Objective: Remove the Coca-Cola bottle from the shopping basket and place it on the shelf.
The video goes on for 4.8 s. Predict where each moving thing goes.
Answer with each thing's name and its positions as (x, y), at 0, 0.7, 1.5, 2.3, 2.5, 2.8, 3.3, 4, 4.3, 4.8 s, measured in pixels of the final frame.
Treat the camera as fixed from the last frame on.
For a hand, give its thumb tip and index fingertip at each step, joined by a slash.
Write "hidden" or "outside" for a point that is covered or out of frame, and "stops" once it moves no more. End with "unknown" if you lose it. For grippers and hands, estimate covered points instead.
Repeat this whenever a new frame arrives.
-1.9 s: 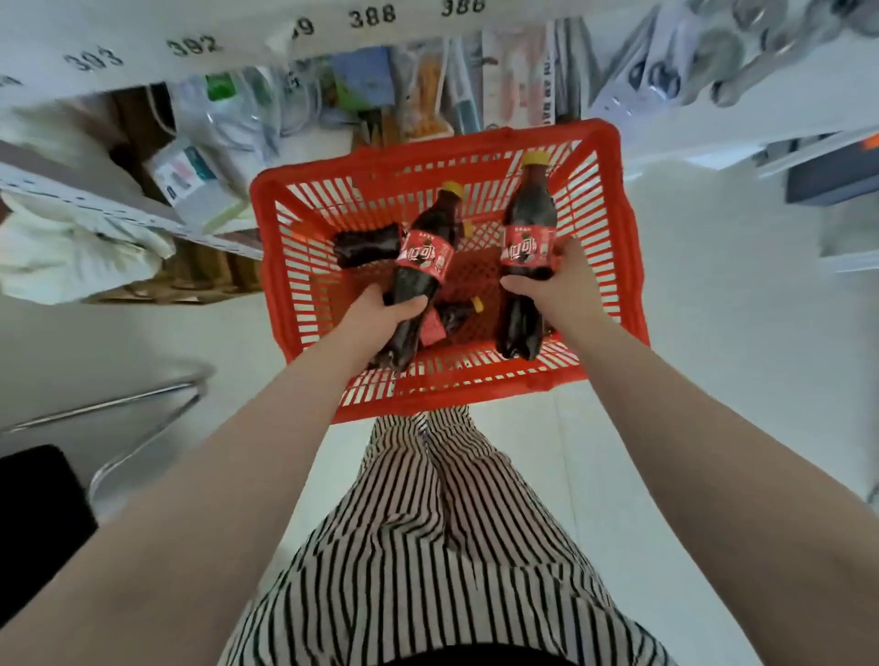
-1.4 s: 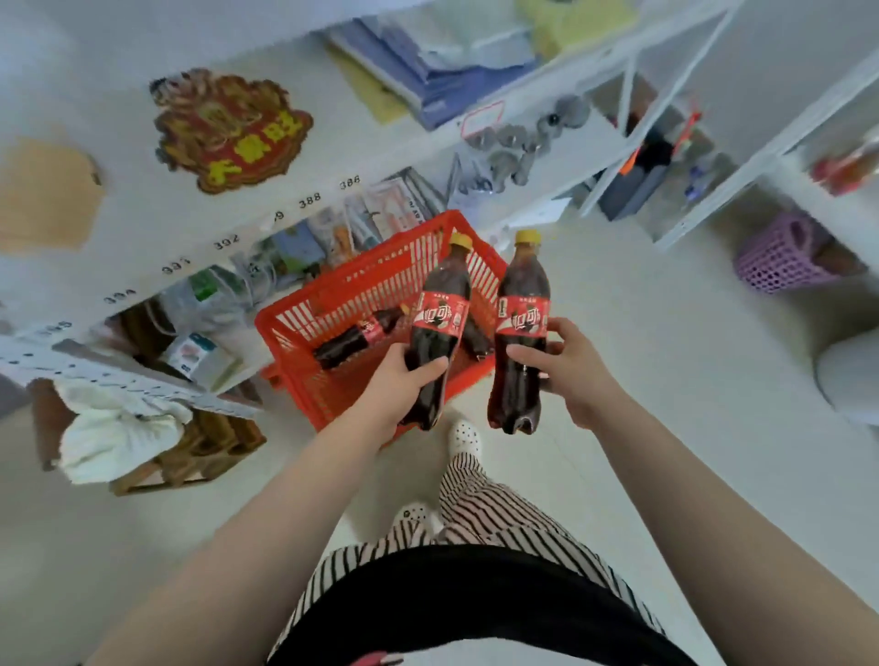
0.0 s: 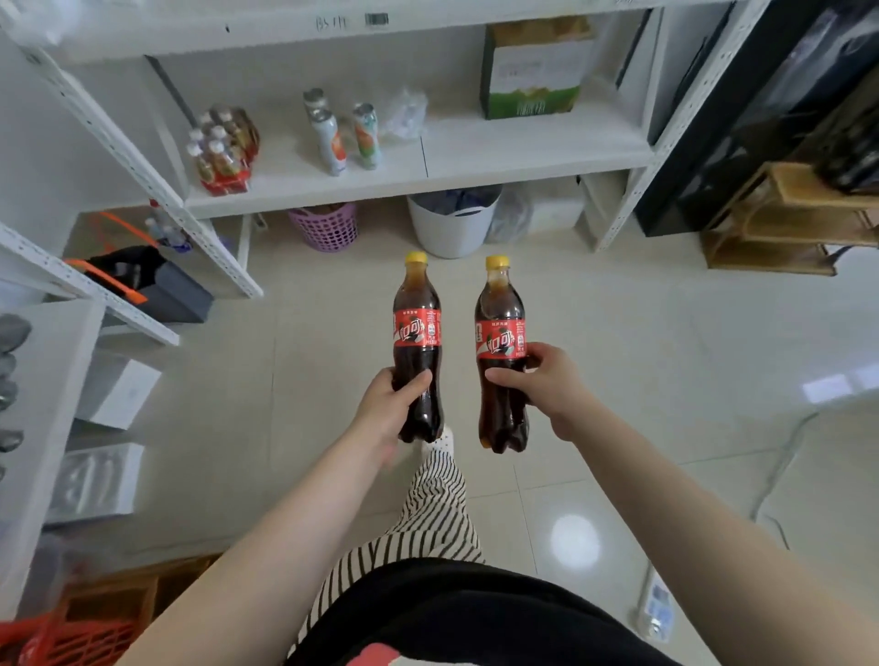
Coca-Cola bottle with yellow cap: (418, 346) (520, 106) outside outside outside outside outside stops
Coca-Cola bottle with yellow cap: (501, 354) (583, 101) outside outside outside outside outside stops
left hand: (428, 372)/(421, 369) (519, 142)/(510, 145) outside outside outside outside outside stops
right hand: (487, 373)/(499, 354) (564, 136)/(573, 136) outside outside outside outside outside stops

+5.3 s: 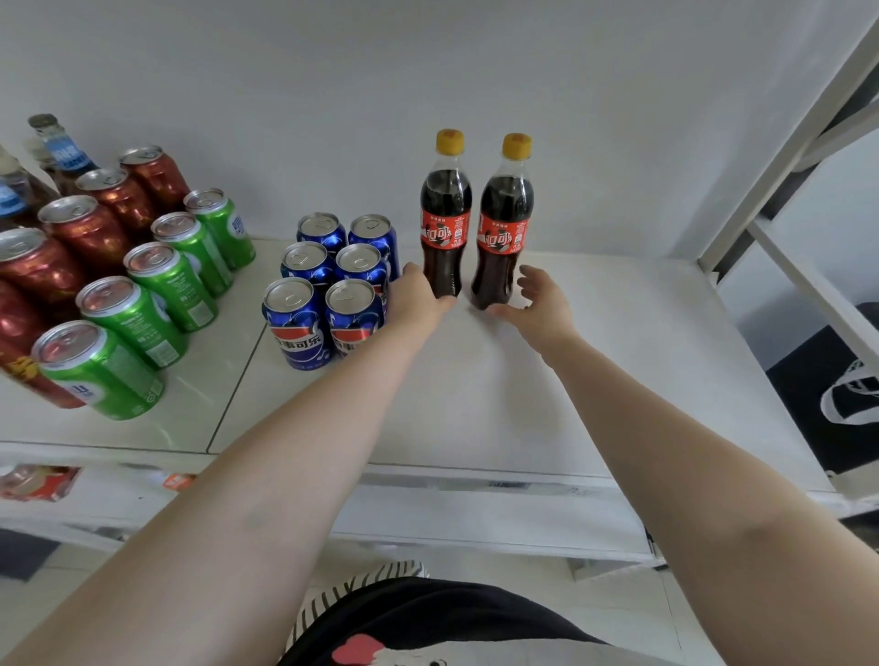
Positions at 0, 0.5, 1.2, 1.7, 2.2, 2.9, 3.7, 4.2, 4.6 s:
left hand: (451, 296)/(423, 277) (389, 456)/(385, 407) outside unknown
right hand: (490, 308)/(524, 271) (424, 441)/(425, 393) outside outside unknown

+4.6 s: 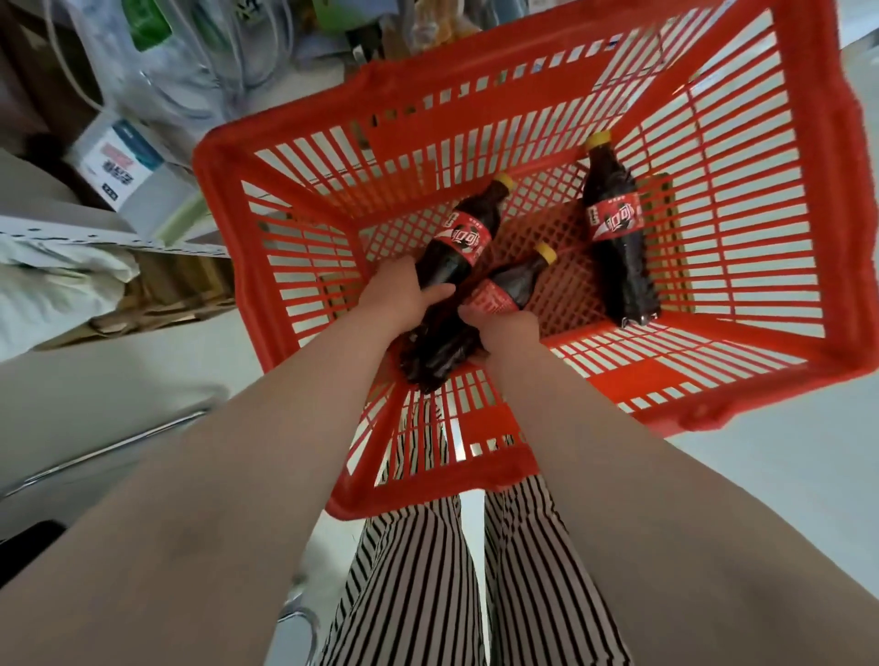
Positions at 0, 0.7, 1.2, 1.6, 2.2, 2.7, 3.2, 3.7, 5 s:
Coca-Cola bottle with yellow cap: (456, 247) (760, 278) hidden outside outside outside outside hidden hidden
Coca-Cola bottle with yellow cap: (477, 316) outside hidden outside outside outside outside hidden outside
left hand: (454, 283)/(421, 259) (804, 412)/(673, 338) unknown
right hand: (452, 306)/(497, 315) outside/(829, 331) unknown

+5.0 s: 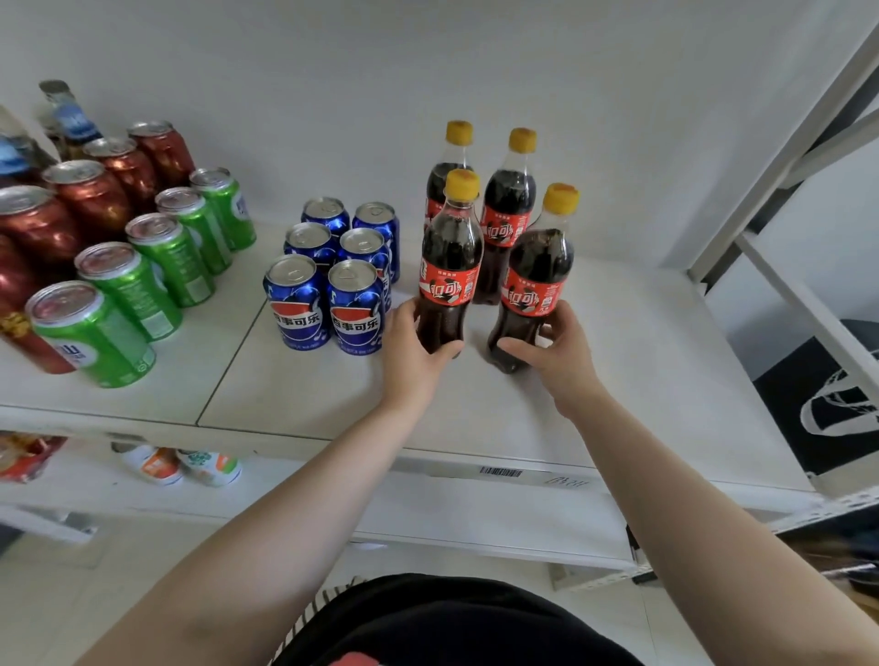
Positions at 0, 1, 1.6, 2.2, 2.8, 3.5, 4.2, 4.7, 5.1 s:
Coca-Cola bottle with yellow cap: (448, 272) (445, 246) (447, 243) (445, 243) (448, 258) stops
Coca-Cola bottle with yellow cap: (532, 284) (511, 253) (511, 252) (510, 252) (507, 266) stops
left hand: (464, 341)/(429, 305) (454, 310)/(422, 281) (455, 307)/(423, 279) (452, 310)/(402, 280) (387, 416)/(382, 371) outside unknown
right hand: (499, 343)/(524, 310) (487, 311)/(505, 289) (486, 310)/(505, 290) (489, 314)/(515, 283) (474, 413)/(480, 381) outside unknown

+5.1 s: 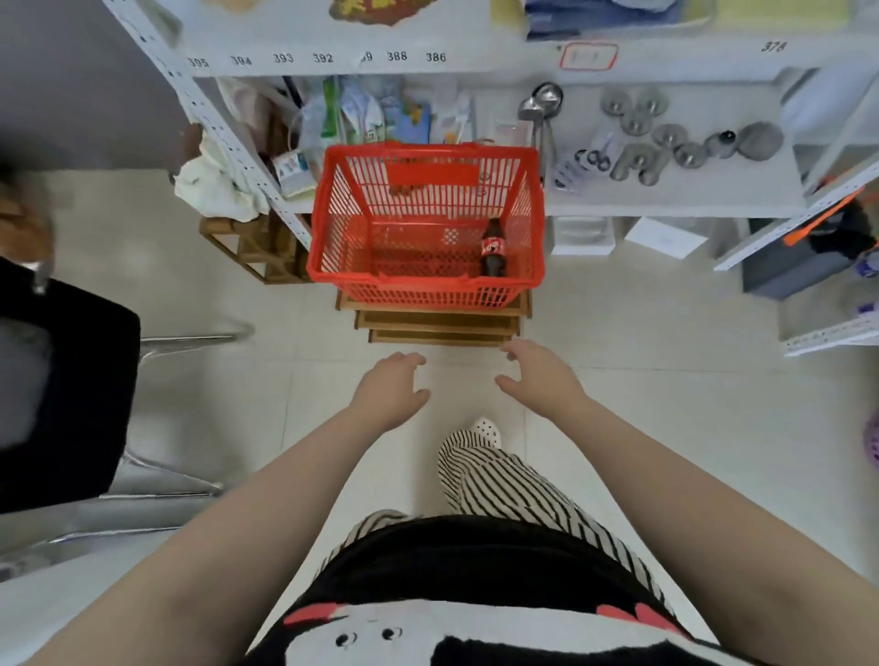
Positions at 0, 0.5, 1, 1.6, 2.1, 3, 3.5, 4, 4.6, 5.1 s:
Coca-Cola bottle with yellow cap: (493, 255) (493, 255) (493, 255) (490, 255) (472, 229) (527, 281) (749, 532) outside outside outside
left hand: (428, 387)/(421, 355) (433, 242)/(429, 227) (470, 227)/(465, 223) (496, 229)/(491, 234) (479, 203)/(471, 213) (566, 234)/(567, 234) (843, 504)/(822, 487) outside outside unknown
right hand: (498, 374)/(503, 343) (484, 246)/(494, 233) (472, 258)/(497, 257) (477, 277)/(499, 271) (454, 247)/(482, 246) (480, 307)/(520, 315) (686, 534)/(715, 558) outside outside outside

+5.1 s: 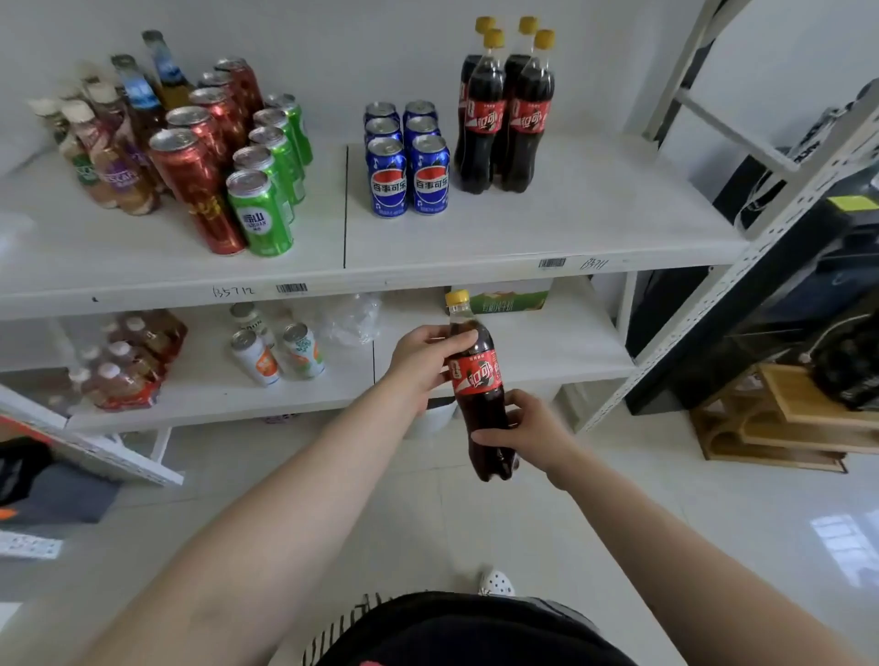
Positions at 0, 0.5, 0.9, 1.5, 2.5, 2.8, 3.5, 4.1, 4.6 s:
Coca-Cola bottle with yellow cap: (479, 386) (503, 196) (495, 142) (491, 138) (487, 131) stops
left hand: (478, 336)/(459, 331) (508, 151)/(489, 142) (504, 121)/(495, 88) (508, 105)/(476, 69) (503, 96)/(468, 68) (500, 94)/(465, 66) (429, 122)/(410, 92) (427, 141)/(420, 116) (425, 138)/(422, 113)
right hand: (475, 440)/(490, 411) (497, 257)/(513, 234) (476, 199)/(497, 177) (473, 193)/(490, 177) (474, 186)/(489, 171) (478, 188)/(495, 173) (428, 175)/(451, 201) (423, 160)/(439, 194) (423, 156)/(436, 190)

